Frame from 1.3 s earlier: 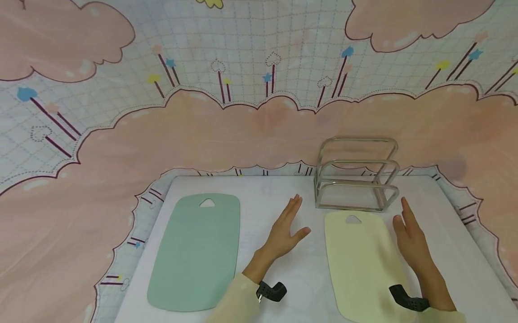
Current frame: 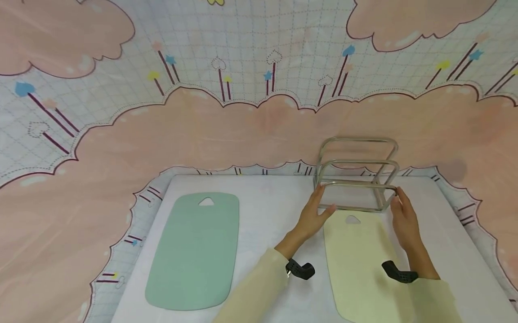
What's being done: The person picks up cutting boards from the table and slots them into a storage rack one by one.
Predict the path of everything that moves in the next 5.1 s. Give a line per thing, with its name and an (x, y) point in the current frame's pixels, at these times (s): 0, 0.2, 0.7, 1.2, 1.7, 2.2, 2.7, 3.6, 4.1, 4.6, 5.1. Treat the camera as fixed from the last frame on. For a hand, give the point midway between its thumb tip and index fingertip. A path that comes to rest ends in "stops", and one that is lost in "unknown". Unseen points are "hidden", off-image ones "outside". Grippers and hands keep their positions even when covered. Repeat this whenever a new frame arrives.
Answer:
metal wire rack: (355, 176) (354, 175) (350, 175) (344, 175) (339, 174) (334, 174) (328, 174) (317, 176) (311, 177) (306, 178) (302, 180)
left hand: (323, 195) (322, 193) (319, 193) (312, 192) (306, 193) (302, 194) unknown
right hand: (392, 193) (388, 193) (382, 194) (376, 192) (369, 192) (364, 192) (358, 191) (348, 190) (342, 191) (337, 193) (334, 194)

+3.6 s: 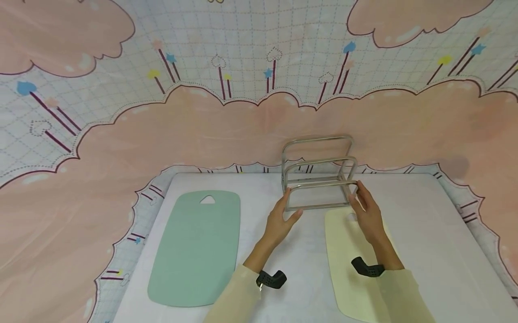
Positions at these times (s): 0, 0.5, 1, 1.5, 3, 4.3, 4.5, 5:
metal wire rack: (318, 174) (312, 175) (307, 176) (303, 178) (289, 183) (283, 187) stops
left hand: (290, 198) (285, 201) (280, 204) (276, 206) (259, 211) (248, 213) stops
right hand: (349, 188) (343, 189) (338, 191) (335, 192) (321, 198) (312, 207) (310, 209) (309, 212)

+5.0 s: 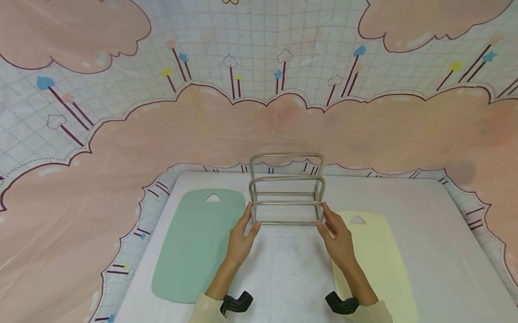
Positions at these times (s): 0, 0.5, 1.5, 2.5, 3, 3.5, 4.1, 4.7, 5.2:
left hand: (250, 212) (247, 216) (249, 220) (247, 220) (217, 221) (181, 221) (171, 220) (169, 216) (174, 215)
right hand: (314, 213) (314, 218) (315, 221) (312, 223) (306, 232) (265, 242) (248, 245) unknown

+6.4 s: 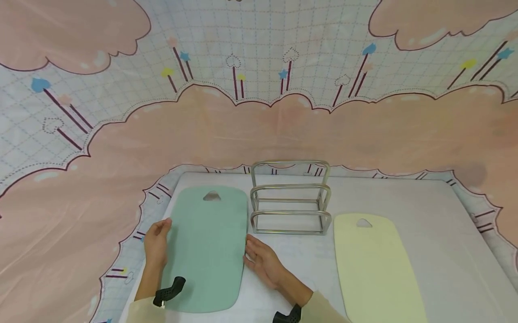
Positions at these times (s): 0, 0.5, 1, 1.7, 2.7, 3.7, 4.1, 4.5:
green cutting board: (205, 247) (202, 243) (198, 238) (194, 224) (186, 214) (181, 209) (182, 207) (181, 204)
left hand: (166, 220) (155, 219) (145, 212) (140, 202) (136, 203) (127, 210) (133, 210) (127, 215)
right hand: (242, 238) (239, 234) (236, 232) (235, 223) (233, 219) (229, 210) (228, 204) (223, 195)

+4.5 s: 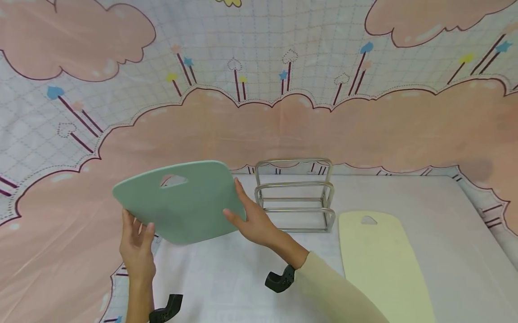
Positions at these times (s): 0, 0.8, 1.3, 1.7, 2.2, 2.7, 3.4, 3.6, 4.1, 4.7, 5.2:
green cutting board: (186, 203) (190, 181) (205, 175) (218, 174) (225, 170) (233, 168) (246, 166) (249, 165) (260, 163) (271, 163) (277, 164)
left hand: (135, 214) (138, 191) (154, 182) (169, 180) (177, 177) (186, 176) (197, 173) (201, 172) (211, 169) (221, 167) (227, 165)
right hand: (226, 194) (235, 175) (248, 170) (258, 170) (265, 166) (273, 166) (286, 164) (289, 164) (301, 162) (311, 161) (317, 162)

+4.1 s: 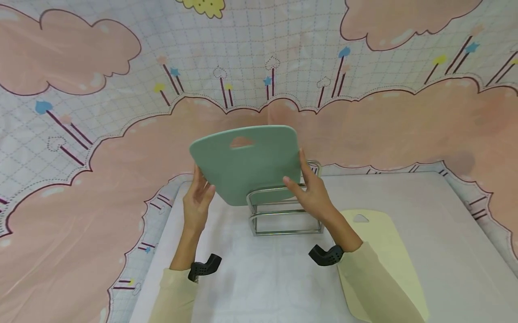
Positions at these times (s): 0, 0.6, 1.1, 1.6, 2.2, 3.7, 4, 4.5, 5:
green cutting board: (248, 167) (259, 166) (265, 167) (272, 167) (279, 168) (284, 167) stops
left hand: (201, 174) (210, 172) (216, 170) (222, 169) (229, 169) (235, 166) (235, 164) stops
right hand: (288, 163) (298, 163) (303, 163) (310, 165) (318, 166) (321, 162) stops

